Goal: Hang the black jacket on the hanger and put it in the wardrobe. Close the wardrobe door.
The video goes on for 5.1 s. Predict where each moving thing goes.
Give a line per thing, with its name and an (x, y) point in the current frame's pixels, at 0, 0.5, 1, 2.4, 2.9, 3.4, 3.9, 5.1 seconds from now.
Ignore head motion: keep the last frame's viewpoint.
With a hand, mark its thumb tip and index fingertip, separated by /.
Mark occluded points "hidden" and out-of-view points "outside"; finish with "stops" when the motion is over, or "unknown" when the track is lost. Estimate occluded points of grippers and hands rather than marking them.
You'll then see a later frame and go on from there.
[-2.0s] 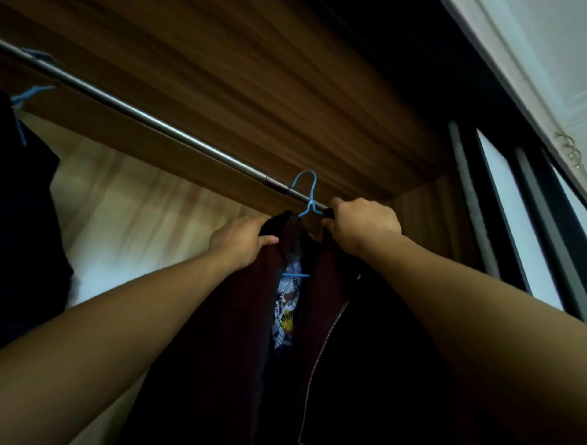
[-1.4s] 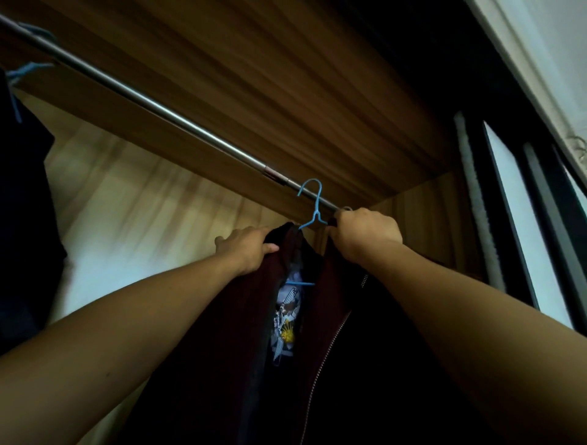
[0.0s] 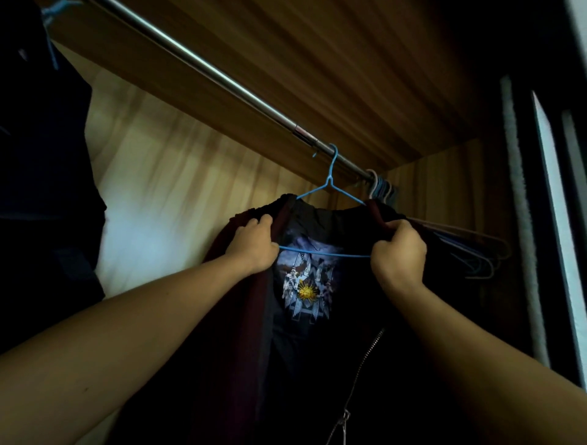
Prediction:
dark maroon zip jacket: (303, 330) (307, 328) (306, 328) (302, 322) (307, 342) (296, 402) (317, 405) (317, 405)
blue wire hanger: (329, 183) (337, 170) (337, 170) (337, 170) (337, 170) (337, 170) (337, 170) hidden
left hand: (272, 241)/(267, 230) (303, 256)/(297, 250) (260, 247)/(242, 230) (309, 269)/(305, 229) (277, 321)/(272, 274) outside outside unknown
right hand: (387, 245)/(384, 230) (341, 218)/(342, 241) (371, 267)/(395, 246) (320, 248)/(318, 233) (326, 327)/(353, 266) outside outside unknown

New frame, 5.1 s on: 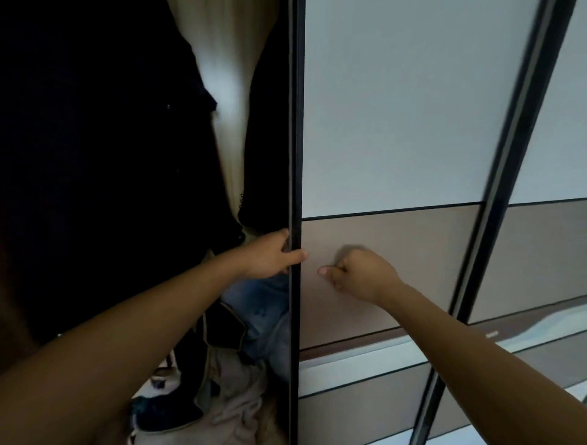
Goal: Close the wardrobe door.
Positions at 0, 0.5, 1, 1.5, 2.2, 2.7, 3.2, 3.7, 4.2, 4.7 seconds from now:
sliding wardrobe door: (390, 220) (319, 234) (261, 242) (249, 253) (270, 275) (270, 275) (270, 275) (270, 275) hidden hidden
sliding wardrobe door with white latch: (541, 248) (541, 248) (541, 248) (541, 248) (541, 248) (541, 248) (541, 248) (541, 248) (541, 248) outside
left hand: (309, 255)/(304, 245) (150, 261)/(118, 192) (73, 279)/(77, 226) (44, 289)/(43, 228) (287, 435)/(285, 401) outside outside outside outside outside
right hand: (319, 267)/(345, 286) (253, 270)/(262, 216) (182, 290)/(185, 222) (158, 293)/(157, 226) outside/(358, 429) outside outside outside outside outside

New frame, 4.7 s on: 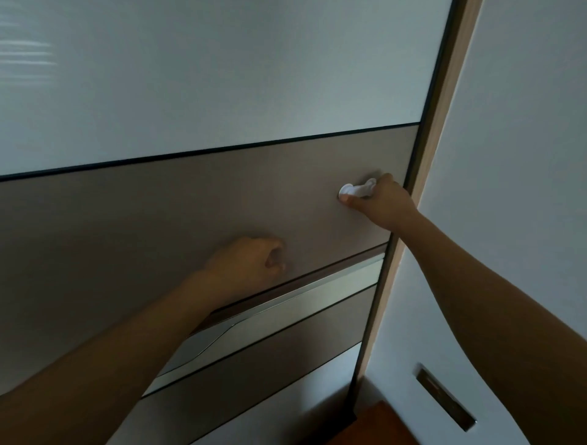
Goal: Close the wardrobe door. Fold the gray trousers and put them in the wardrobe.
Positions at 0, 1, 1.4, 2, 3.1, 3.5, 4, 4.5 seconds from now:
sliding wardrobe door with white latch: (225, 206) outside outside outside outside outside stops
left hand: (284, 264)/(282, 249) (68, 334)/(55, 331) outside outside outside outside unknown
right hand: (345, 190)/(368, 207) (149, 237)/(222, 221) outside/(78, 272) outside outside outside outside unknown

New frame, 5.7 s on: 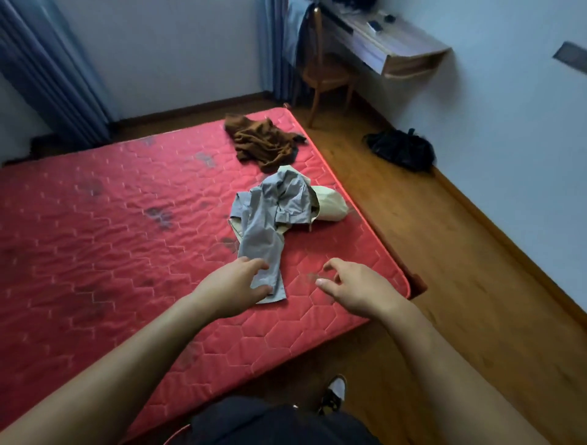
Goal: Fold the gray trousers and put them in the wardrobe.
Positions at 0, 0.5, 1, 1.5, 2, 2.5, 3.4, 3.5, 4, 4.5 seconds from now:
gray trousers: (268, 216) (268, 216) (268, 216) (268, 216) (268, 211) (287, 192) (249, 158) (238, 158) (199, 143) (171, 169)
left hand: (273, 285)/(268, 264) (291, 249)/(282, 234) (291, 230)/(286, 223) (291, 243)/(287, 241) (288, 247)/(284, 245) (272, 203)/(255, 188) (215, 20)/(214, 18) outside outside outside
right hand: (316, 278)/(325, 267) (325, 236)/(329, 228) (323, 220)/(326, 218) (307, 233)/(307, 228) (304, 212)/(303, 211) (279, 135)/(274, 144) outside outside (209, 124)/(212, 93) (243, 145)/(218, 128)

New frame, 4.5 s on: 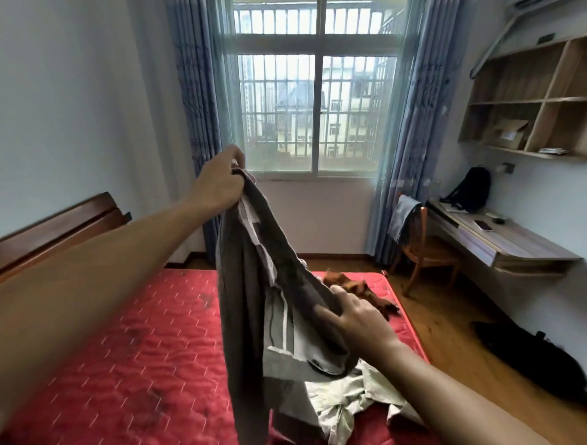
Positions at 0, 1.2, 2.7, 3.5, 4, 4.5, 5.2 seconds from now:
gray trousers: (275, 321) (226, 327) (257, 300) (258, 295) (259, 290) (276, 322) (283, 361)
left hand: (230, 184)/(246, 172) (117, 215)/(134, 231) (167, 205)/(184, 200) (192, 206)/(187, 207) (179, 199)/(175, 196) (224, 242)/(229, 242) (247, 278)/(271, 273)
right hand: (335, 321)/(320, 303) (330, 266)/(332, 269) (336, 198)/(339, 207) (316, 202)/(333, 202) (326, 191)/(348, 201) (321, 228)/(306, 234) (327, 268)/(297, 269)

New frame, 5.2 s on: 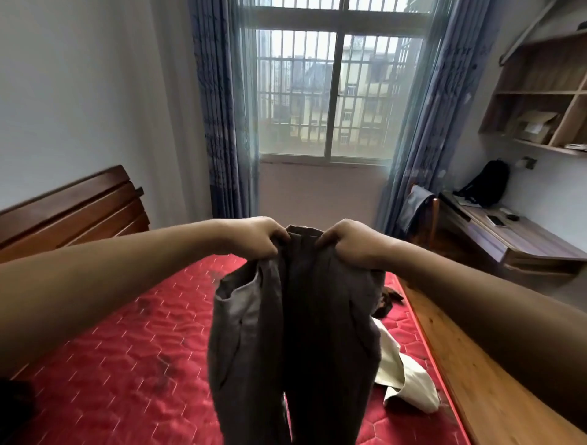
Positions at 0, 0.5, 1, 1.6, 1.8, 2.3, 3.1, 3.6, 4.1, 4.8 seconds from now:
gray trousers: (293, 335) (284, 323) (287, 311) (313, 309) (312, 314) (277, 330) (264, 321) (178, 281) (132, 264) (146, 242)
left hand: (266, 252)/(288, 250) (311, 222)/(314, 217) (289, 235)/(292, 212) (257, 266)/(261, 264) (260, 257)/(255, 257) (252, 244)/(248, 244) (230, 249)/(220, 251) (150, 203)/(153, 206) (114, 196)/(117, 194) (104, 165)/(104, 148)
right hand: (344, 248)/(314, 247) (302, 234)/(301, 218) (304, 225)/(320, 216) (326, 222)/(341, 215) (336, 229)/(356, 223) (316, 273)/(313, 257) (259, 258)/(256, 256) (216, 227)/(219, 209) (172, 200)/(210, 216) (197, 165)/(184, 158)

